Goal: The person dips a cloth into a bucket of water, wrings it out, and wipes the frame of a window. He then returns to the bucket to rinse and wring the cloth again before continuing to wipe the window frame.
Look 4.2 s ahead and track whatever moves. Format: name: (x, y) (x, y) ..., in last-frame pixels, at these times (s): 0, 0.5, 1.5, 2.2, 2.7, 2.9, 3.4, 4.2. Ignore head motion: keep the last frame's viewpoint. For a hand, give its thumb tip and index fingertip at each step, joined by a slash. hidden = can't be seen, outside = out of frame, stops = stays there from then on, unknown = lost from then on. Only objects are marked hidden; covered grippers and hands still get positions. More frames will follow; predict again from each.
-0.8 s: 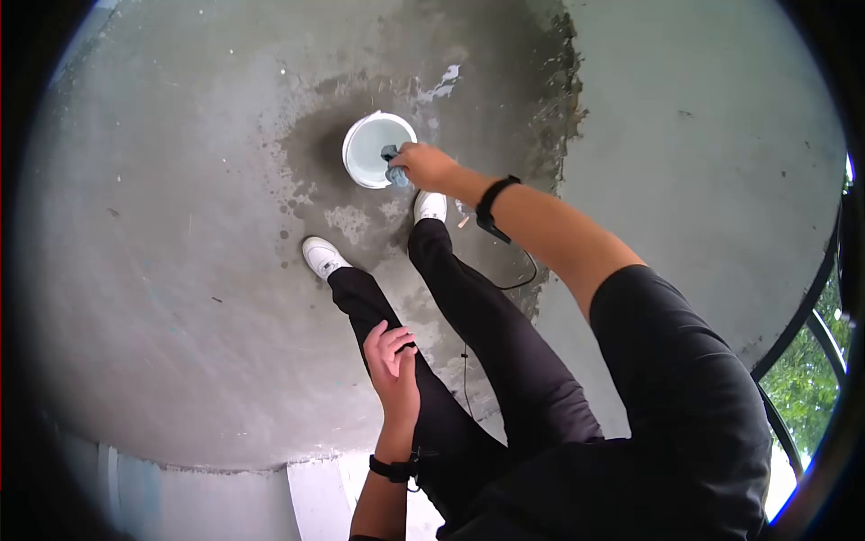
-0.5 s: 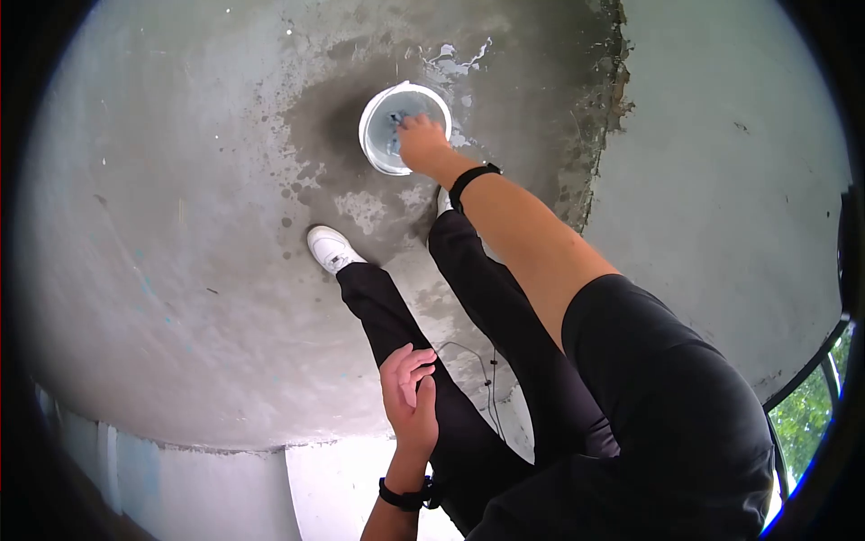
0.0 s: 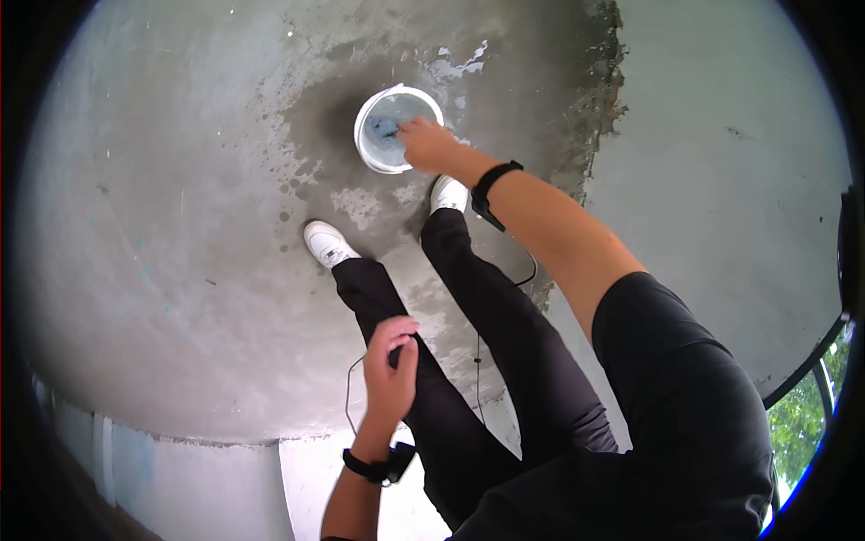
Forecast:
blue-gray cloth: (388, 130) (410, 153) (427, 156) (432, 157) (430, 163) (422, 160) (426, 163) hidden
left hand: (410, 340)/(412, 325) (382, 158)/(379, 138) (408, 147)/(414, 138) (434, 156)/(419, 142) (408, 146)/(413, 132) (417, 153)/(408, 135) (421, 155)/(423, 139) (396, 139)/(421, 150)
right hand: (412, 153)/(403, 140) (457, 199)/(434, 176) (451, 162)/(458, 149) (442, 155)/(430, 142) (458, 158)/(434, 154) (451, 164)/(436, 155) (434, 151)/(447, 145) (412, 152)/(438, 169)

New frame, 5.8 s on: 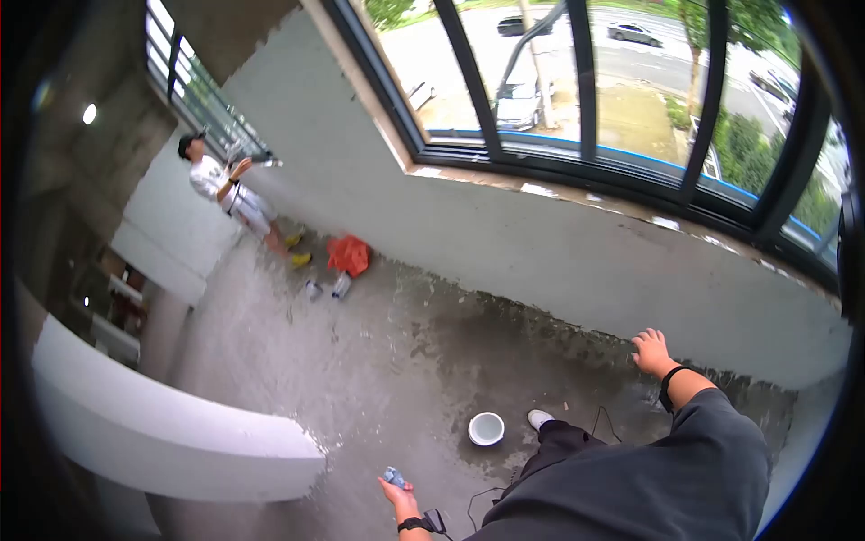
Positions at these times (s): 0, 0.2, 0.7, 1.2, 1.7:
blue-gray cloth: (393, 477) (397, 478) (548, 477) (723, 415) (821, 330)
left hand: (374, 477)/(392, 477) (383, 477)/(400, 477) (446, 441)/(455, 432) (679, 371)/(667, 369) (824, 312)/(824, 328)
right hand: (633, 357)/(633, 340) (681, 407)/(687, 392) (713, 510)/(713, 508) unknown

